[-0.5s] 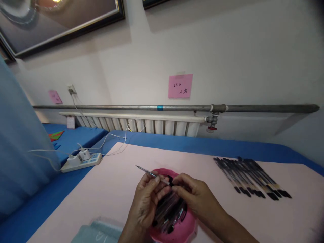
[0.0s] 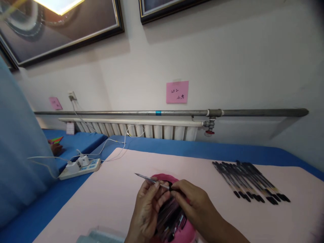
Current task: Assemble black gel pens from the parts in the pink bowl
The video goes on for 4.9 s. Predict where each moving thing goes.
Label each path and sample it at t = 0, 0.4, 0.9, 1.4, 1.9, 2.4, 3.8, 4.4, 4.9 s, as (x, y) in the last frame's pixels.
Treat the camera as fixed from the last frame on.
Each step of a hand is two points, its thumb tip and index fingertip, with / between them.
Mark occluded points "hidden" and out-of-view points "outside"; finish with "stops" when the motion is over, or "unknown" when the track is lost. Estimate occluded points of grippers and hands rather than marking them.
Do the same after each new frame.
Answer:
left hand: (161, 182)/(159, 180) (161, 181)/(158, 179) (163, 181)/(160, 180) (161, 181)/(159, 180) (162, 182)/(160, 181) (164, 184)/(161, 182) (152, 181)/(154, 178) (153, 177)/(156, 177) (156, 179)/(156, 181)
right hand: (175, 190)/(170, 194) (175, 189)/(171, 191) (175, 188)/(171, 190) (174, 189)/(170, 192) (172, 193)/(170, 194) (171, 195)/(170, 198) (177, 230)/(177, 242) (189, 214)/(184, 223) (184, 203)/(181, 212)

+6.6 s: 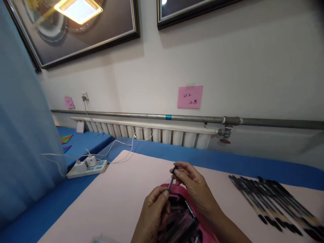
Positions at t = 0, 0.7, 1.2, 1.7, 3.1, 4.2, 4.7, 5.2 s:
clear gel pen barrel: (169, 190) (164, 194) (149, 192) (145, 191) (147, 191) (150, 192) (162, 199) (173, 209)
black rubber pen grip: (175, 169) (166, 181) (151, 177) (146, 175) (148, 175) (151, 176) (166, 186) (180, 201)
left hand: (169, 188)/(171, 192) (165, 189)/(165, 187) (150, 178)/(154, 176) (146, 178)/(151, 180) (150, 178)/(154, 181) (152, 180)/(157, 182) (165, 187)/(166, 198) (180, 202)/(180, 215)
right hand: (175, 167)/(173, 164) (166, 181)/(165, 172) (166, 179)/(163, 176) (161, 197)/(158, 206) (191, 209)/(185, 213) (176, 203)/(176, 205) (183, 189)/(180, 192) (191, 195)/(185, 196)

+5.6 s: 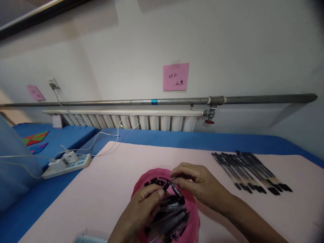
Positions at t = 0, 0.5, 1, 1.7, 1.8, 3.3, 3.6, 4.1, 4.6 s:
clear gel pen barrel: (160, 196) (162, 202) (160, 205) (160, 197) (160, 198) (160, 193) (165, 196) (166, 196) (156, 186)
black rubber pen grip: (166, 186) (170, 196) (168, 197) (166, 188) (167, 188) (164, 180) (169, 184) (169, 184) (160, 175)
silver pen tip cone: (173, 179) (176, 190) (174, 189) (170, 178) (171, 176) (166, 171) (172, 175) (171, 176) (162, 168)
left hand: (164, 188)/(166, 198) (167, 196)/(166, 209) (162, 195)/(165, 211) (161, 187)/(163, 203) (162, 187)/(168, 200) (161, 181)/(167, 189) (165, 183)/(171, 194) (166, 183)/(169, 195) (158, 180)/(164, 182)
right hand: (175, 180)/(170, 182) (177, 193)/(175, 194) (172, 192)/(171, 188) (168, 179)/(168, 178) (170, 178)/(167, 176) (171, 175)/(165, 167) (170, 176)/(167, 173) (170, 176)/(166, 173) (172, 173)/(167, 173)

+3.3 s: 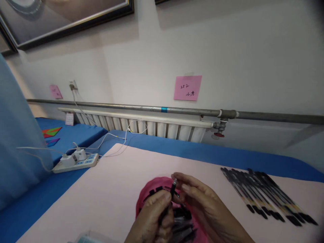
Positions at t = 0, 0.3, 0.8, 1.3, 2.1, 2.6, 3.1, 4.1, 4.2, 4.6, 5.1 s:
clear gel pen barrel: (168, 203) (174, 207) (174, 207) (164, 195) (171, 210) outside outside outside outside outside outside
black rubber pen grip: (173, 190) (178, 195) (178, 195) (168, 184) (175, 198) outside outside outside outside (318, 231) outside
silver pen tip cone: (175, 181) (181, 186) (181, 187) (171, 177) (177, 191) hidden hidden outside (285, 239) (316, 214) outside
clear pen cap with black clip: hidden hidden hidden hidden (200, 196) outside hidden outside outside outside outside
left hand: (170, 190)/(175, 200) (175, 193)/(179, 206) (175, 194)/(176, 206) (167, 189)/(172, 192) (174, 199)/(178, 208) outside unknown
right hand: (181, 186)/(175, 177) (180, 186)/(176, 183) (180, 187)/(175, 183) (181, 184)/(175, 183) (205, 195)/(195, 193) outside unknown

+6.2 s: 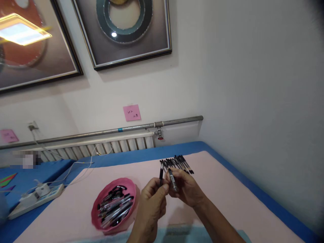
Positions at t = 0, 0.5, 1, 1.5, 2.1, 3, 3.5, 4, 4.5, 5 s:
clear gel pen barrel: (160, 182) (160, 187) (156, 187) (154, 187) (151, 188) (149, 189) (151, 192) (164, 183) (166, 196) (166, 195)
black pen end plug: hidden hidden hidden hidden hidden hidden hidden (158, 195) (160, 200) (161, 205)
black rubber pen grip: (161, 173) (161, 177) (157, 176) (154, 177) (152, 177) (150, 179) (152, 182) (161, 184) (170, 186) (172, 186)
silver pen tip cone: (162, 166) (161, 170) (157, 169) (155, 169) (153, 170) (151, 172) (153, 174) hidden hidden hidden
clear pen cap with black clip: (173, 180) (165, 179) (161, 180) (159, 180) (158, 181) (155, 183) (157, 186) (154, 211) (154, 209) (150, 219)
left hand: (169, 182)/(166, 185) (166, 185)/(162, 192) (162, 186)/(158, 191) (160, 185)/(156, 190) (158, 187)/(154, 190) (155, 190)/(150, 191) (156, 191)/(153, 193) (153, 217)/(152, 213) (158, 211)/(156, 206) (154, 201)/(153, 203)
right hand: (172, 173)/(171, 179) (165, 175)/(168, 181) (162, 175)/(164, 183) (161, 177)/(159, 183) (160, 179)/(157, 182) (158, 180)/(155, 184) (158, 178)/(154, 181) (169, 167)/(169, 169) (169, 180)/(170, 183) (172, 178)/(174, 183)

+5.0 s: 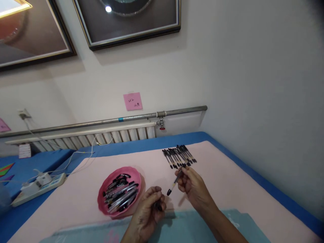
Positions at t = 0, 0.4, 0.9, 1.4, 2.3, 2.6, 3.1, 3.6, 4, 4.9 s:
clear gel pen barrel: (174, 184) (175, 183) (175, 184) (176, 185) (174, 182) (175, 181) (169, 180) hidden hidden (156, 182)
black pen end plug: (169, 193) (169, 195) (169, 197) (170, 195) (162, 189) (160, 187) (152, 187) hidden hidden hidden
clear pen cap with black clip: (158, 205) hidden hidden hidden hidden hidden hidden (152, 184) (165, 190) (149, 175)
left hand: (162, 189)/(160, 191) (172, 196)/(168, 203) (175, 197)/(168, 199) (174, 193)/(173, 204) (167, 183)/(167, 190) (163, 181)/(162, 182) (167, 190)/(165, 196) (151, 170)/(157, 176) (165, 181)/(164, 184) (150, 177)/(146, 171)
right hand: (180, 167)/(181, 171) (177, 169)/(178, 176) (178, 169)/(178, 175) (178, 169)/(179, 175) (176, 170)/(176, 176) (176, 170)/(177, 177) (169, 183)/(162, 180) (163, 197)/(152, 189) (165, 182)/(172, 191) (164, 189)/(155, 184)

